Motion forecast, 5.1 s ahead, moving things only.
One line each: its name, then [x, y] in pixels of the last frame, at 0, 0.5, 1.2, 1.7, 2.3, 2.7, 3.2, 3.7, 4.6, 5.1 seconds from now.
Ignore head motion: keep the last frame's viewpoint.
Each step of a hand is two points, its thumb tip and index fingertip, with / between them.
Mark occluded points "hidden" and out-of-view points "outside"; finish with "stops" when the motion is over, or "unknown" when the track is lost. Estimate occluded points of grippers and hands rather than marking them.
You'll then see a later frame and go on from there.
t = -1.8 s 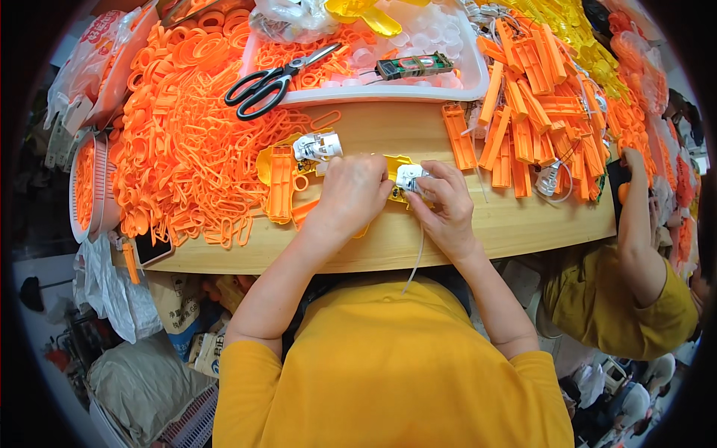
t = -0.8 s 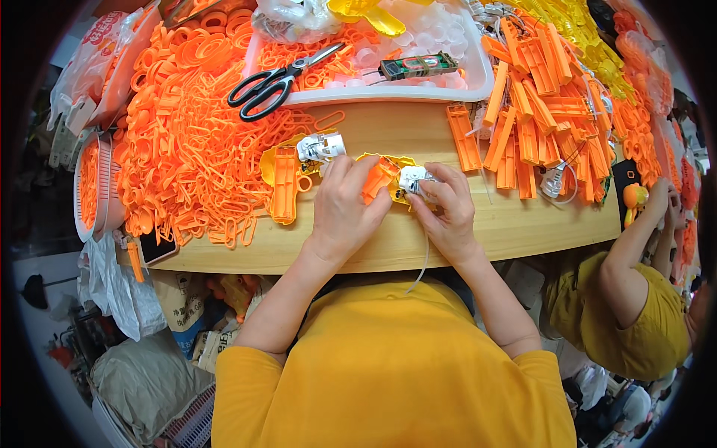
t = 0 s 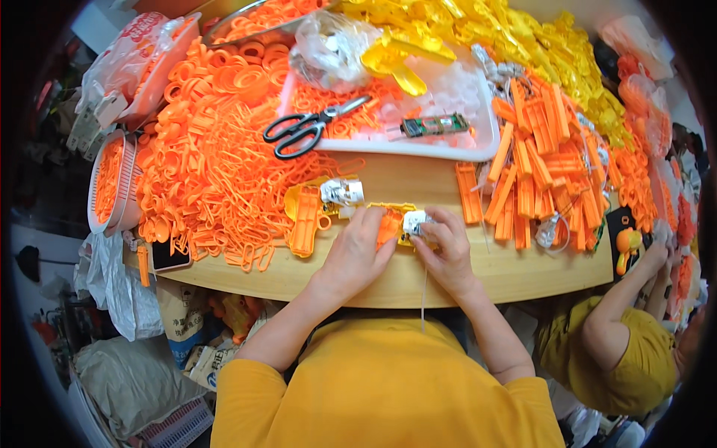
orange battery compartment: [388, 230] [390, 220] [390, 220] [390, 220] [390, 220] [390, 220] [390, 220] [388, 238] [395, 248] [391, 247]
yellow toy gun shell half, inner tray: [395, 214] [385, 215] [399, 213] [382, 213] [381, 211] [384, 206] [385, 211] [392, 213] [397, 225] [395, 218]
white motor unit with tube: [416, 222] [413, 218] [414, 217] [414, 220] [414, 218] [414, 216] [417, 210] [422, 208] stops
orange ring trigger: hidden hidden [395, 209] [396, 242] [401, 241] [400, 240] [399, 239] [406, 238] [413, 243] [412, 242]
dark green battery tester with probes: [434, 125] [434, 125] [434, 125] [434, 125] [434, 125] [434, 125] [453, 120] [355, 129] [386, 162] [443, 116]
left hand: [389, 238]/[381, 212] [380, 95]/[379, 93] [392, 210]/[391, 204] [389, 255]/[391, 250] [396, 253]/[398, 247] [401, 248]/[399, 243] [436, 130]/[430, 117] [370, 132]/[355, 123] [410, 174]/[378, 141] [445, 131]/[436, 105]
right hand: [416, 239]/[426, 227] [414, 235]/[423, 222] [414, 234]/[424, 221] [413, 236]/[423, 223] [414, 234]/[424, 222] [416, 233]/[425, 220] [433, 232]/[426, 214] [400, 251]/[414, 240] [409, 254]/[417, 252] [406, 253]/[417, 249]

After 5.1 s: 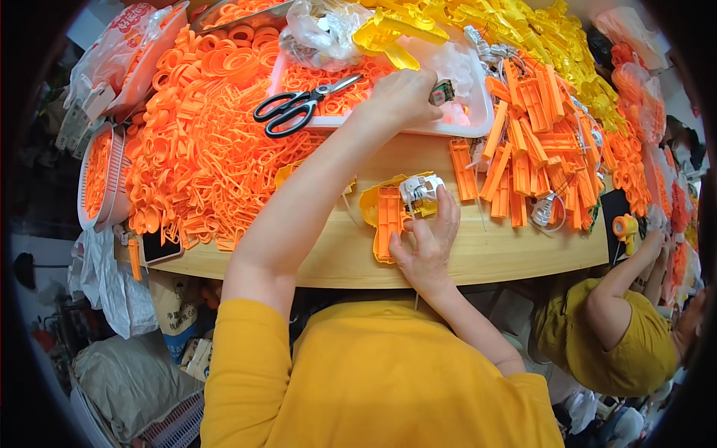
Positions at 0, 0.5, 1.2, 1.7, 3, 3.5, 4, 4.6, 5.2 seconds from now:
orange battery compartment: [389, 223] [386, 207] [381, 200] stops
yellow toy gun shell half, inner tray: [390, 198] [388, 183] [385, 174] stops
white motor unit with tube: [421, 188] [420, 175] stops
orange ring trigger: [408, 222] [404, 206] [403, 202] [403, 202] [403, 202] hidden hidden hidden hidden
black-handled scissors: [307, 101] [313, 98] [341, 268] [364, 295] [314, 93] stops
translucent white round cap: hidden hidden hidden hidden hidden [397, 77] [440, 195] [436, 197] [434, 197]
short clear tube piece: [417, 301] [420, 293] [409, 261] [410, 261] [433, 274] stops
left hand: [438, 111]/[429, 85] [290, 110]/[289, 96] [330, 305]/[334, 265] [357, 322]/[358, 295] [301, 102]/[302, 93] [408, 239]/[405, 234] [415, 198]/[414, 185] [419, 200]/[414, 197] [422, 204]/[421, 197]
right hand: [401, 233]/[412, 229] [394, 217]/[407, 213] [413, 264]/[421, 265] [414, 265]/[422, 266] [377, 87]/[392, 89] [397, 85]/[403, 80] [455, 199]/[451, 193] [450, 203]/[447, 198] [443, 208]/[444, 199]

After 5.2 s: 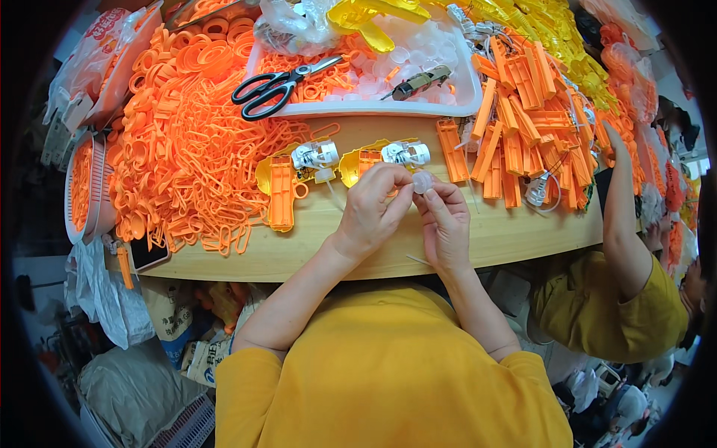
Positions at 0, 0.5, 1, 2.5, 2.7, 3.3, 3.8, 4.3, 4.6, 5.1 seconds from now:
yellow toy gun shell half, inner tray: [367, 159] [367, 159] [367, 159] [371, 158] [373, 159] [368, 165] [362, 168] [361, 168] [362, 180] [361, 242]
white motor unit with tube: [406, 153] [406, 153] [406, 153] [399, 154] [398, 162] [401, 162] [399, 161] [398, 160] [394, 174] [415, 174]
translucent white round cap: [421, 181] [426, 183] [408, 203] [391, 179] [386, 189] [413, 186] [417, 190] [416, 186] hidden hidden
left hand: [409, 189]/[407, 182] [413, 190]/[411, 183] [406, 217]/[411, 187] [396, 192]/[395, 170] [392, 197]/[394, 177] [407, 193]/[420, 174] [410, 196]/[421, 190] [408, 197]/[421, 188] [408, 214]/[417, 202] [408, 215]/[417, 201]
right hand: [432, 192]/[432, 183] [434, 197]/[436, 189] [420, 212]/[417, 204] [438, 178]/[415, 147] [433, 183]/[407, 155] [423, 193]/[408, 162] [424, 193]/[406, 166] [420, 190]/[402, 163] [426, 204]/[404, 177] [424, 18]/outside

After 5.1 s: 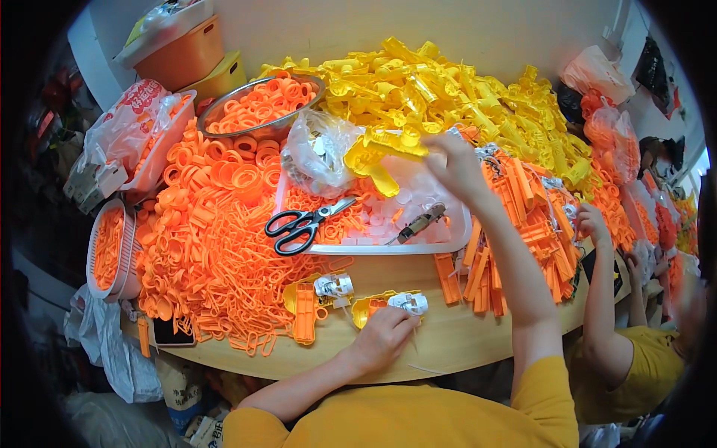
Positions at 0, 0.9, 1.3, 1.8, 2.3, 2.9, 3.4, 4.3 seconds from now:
orange battery compartment: [376, 307] [376, 307] [376, 307] [376, 307] [376, 307] [378, 344] [392, 355] [383, 326]
yellow toy gun shell half, inner tray: [375, 306] [375, 306] [375, 306] [375, 306] [375, 306] [374, 356] [409, 314] [401, 326]
yellow vented toy gun shell cover: hidden [451, 169] [395, 297] [394, 303] [396, 305] [398, 306] [409, 326] [406, 321]
left hand: [410, 331]/[418, 321] [413, 331]/[413, 312] [396, 319]/[390, 279] [391, 320]/[386, 288] [394, 324]/[392, 293] [392, 325]/[393, 293] [406, 332]/[397, 304] [366, 318]/[374, 317]
right hand: [426, 159]/[424, 140] [495, 179]/[487, 176] [423, 299]/[417, 296] [434, 308]/[432, 302] [431, 307]/[426, 301] [432, 303]/[427, 300] [421, 330]/[429, 303] [433, 309]/[403, 316]

